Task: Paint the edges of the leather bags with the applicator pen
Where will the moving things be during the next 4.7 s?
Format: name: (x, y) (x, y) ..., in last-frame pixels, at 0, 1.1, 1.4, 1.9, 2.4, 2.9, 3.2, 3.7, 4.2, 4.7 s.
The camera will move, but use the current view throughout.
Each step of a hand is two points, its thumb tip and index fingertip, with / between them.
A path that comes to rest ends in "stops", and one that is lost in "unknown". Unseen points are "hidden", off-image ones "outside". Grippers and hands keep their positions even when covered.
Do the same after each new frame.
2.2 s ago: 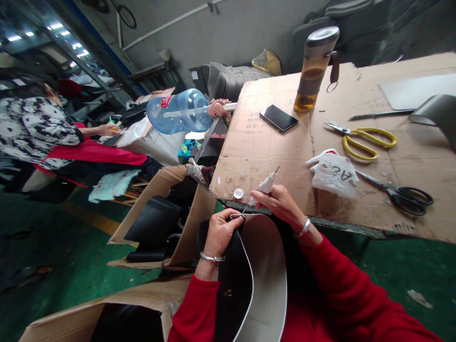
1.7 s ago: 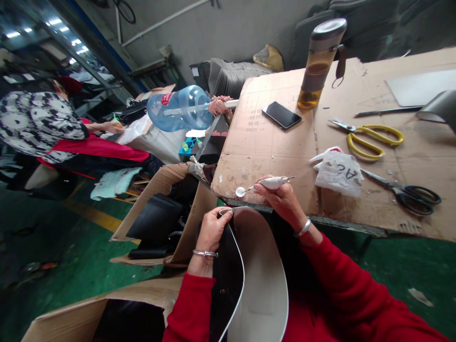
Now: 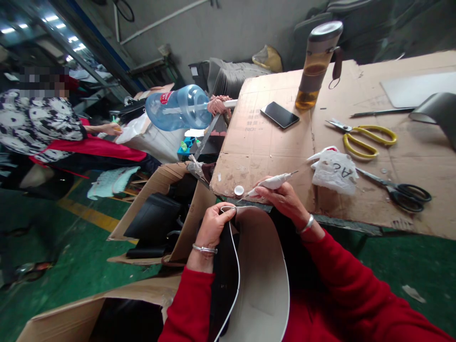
white applicator pen: (274, 181) (287, 188) (287, 199) (208, 247) (212, 252) (219, 235) (220, 221) (212, 219) (176, 209) (174, 198)
black leather bag with beige lining: (249, 271) (208, 304) (160, 275) (159, 288) (177, 288) (183, 294) (187, 292) (176, 303) outside outside
left hand: (237, 210)/(236, 209) (141, 235)/(138, 233) (69, 326)/(60, 327) outside (111, 328)/(90, 330) (53, 331)/(52, 308) (147, 261)/(141, 229) (167, 251)/(156, 221) (121, 283)/(119, 227) (112, 292)/(128, 228)
right hand: (257, 190)/(255, 192) (273, 181)/(272, 173) (268, 194)/(268, 188) (199, 256)/(199, 243) (222, 247)/(199, 252) (224, 241)/(205, 239) (212, 234)/(207, 223) (196, 226)/(203, 216) (158, 228)/(163, 211) (158, 223)/(160, 203)

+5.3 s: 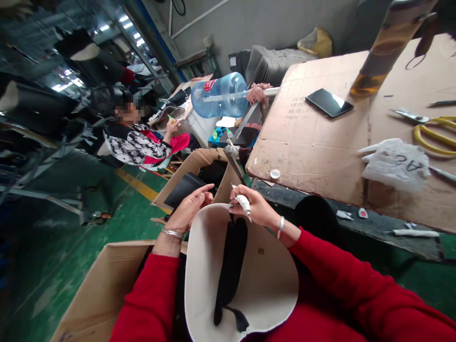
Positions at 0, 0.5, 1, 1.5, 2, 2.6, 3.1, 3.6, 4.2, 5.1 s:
white applicator pen: (243, 203) (254, 199) (256, 198) (329, 163) (315, 165) (319, 163) (313, 166) (308, 167) (315, 164) (315, 165)
black leather bag with beige lining: (239, 271) (240, 267) (250, 267) (263, 255) (271, 249) stops
left hand: (207, 195)/(215, 187) (233, 211)/(239, 191) (245, 205)/(244, 200) (264, 196)/(261, 196) (275, 189)/(273, 190) (276, 188)/(274, 186) (279, 189)/(276, 188) (279, 190)/(277, 191) (271, 186)/(270, 187) (273, 183)/(270, 183)
right hand: (229, 211)/(234, 200) (239, 199)/(246, 193) (245, 199)/(248, 195) (304, 160)/(300, 159) (295, 167)/(294, 170) (296, 164)/(294, 169) (293, 172)/(292, 179) (289, 174)/(294, 185) (295, 166)/(293, 171) (293, 172)/(292, 174)

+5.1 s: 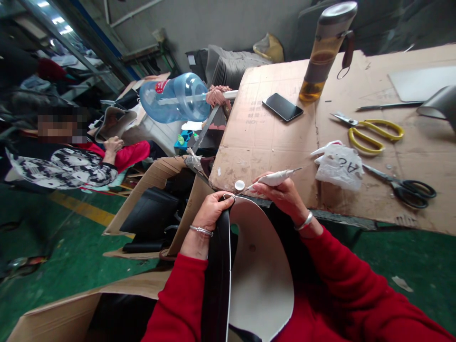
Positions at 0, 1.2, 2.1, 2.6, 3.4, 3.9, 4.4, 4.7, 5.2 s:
white applicator pen: (275, 178) (280, 177) (284, 176) (287, 176) (284, 180) (286, 182) (185, 263) (119, 304) (136, 298)
black leather bag with beige lining: (248, 268) (249, 270) (241, 273) (220, 278) (111, 186) (181, 184) stops
left hand: (238, 199)/(236, 197) (238, 207)/(236, 205) (221, 214)/(220, 209) (164, 232)/(160, 229) outside/(10, 215) (114, 293)/(113, 290) unknown
right hand: (255, 188)/(255, 189) (259, 185)/(257, 187) (262, 180)/(260, 180) (265, 179)/(265, 181) (261, 185)/(262, 184) (264, 183)/(265, 178) (171, 264)/(167, 255) (113, 315)/(107, 305) (137, 299)/(132, 292)

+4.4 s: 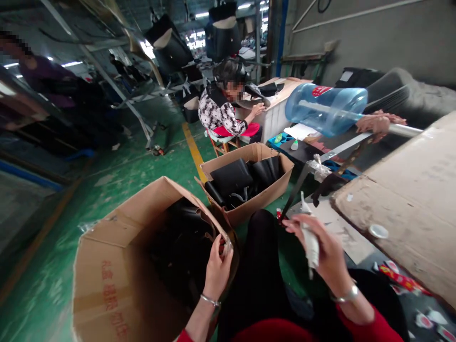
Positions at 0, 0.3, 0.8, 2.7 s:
white applicator pen: (310, 242) (215, 214) (210, 219) (211, 217)
right hand: (293, 231)/(292, 221) (210, 217)/(209, 208) (211, 219)/(209, 212) (214, 218)/(210, 210)

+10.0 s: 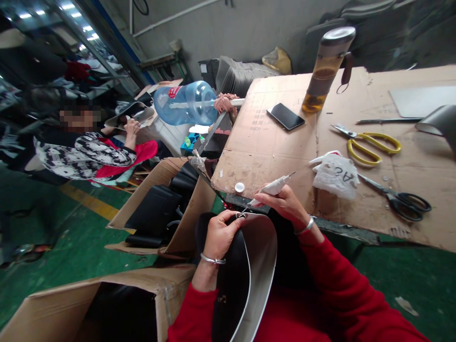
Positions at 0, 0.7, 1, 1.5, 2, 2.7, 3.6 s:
left hand: (245, 218)/(245, 217) (246, 221)/(247, 225) (240, 219)/(240, 223) (227, 214)/(225, 212) (232, 215)/(231, 216) (238, 217)/(236, 219) (238, 217)/(236, 220)
right hand: (255, 197)/(256, 205) (254, 199)/(255, 208) (259, 189)/(258, 192) (251, 194)/(252, 189) (255, 188)/(254, 187) (254, 201)/(254, 205) (255, 202)/(253, 203)

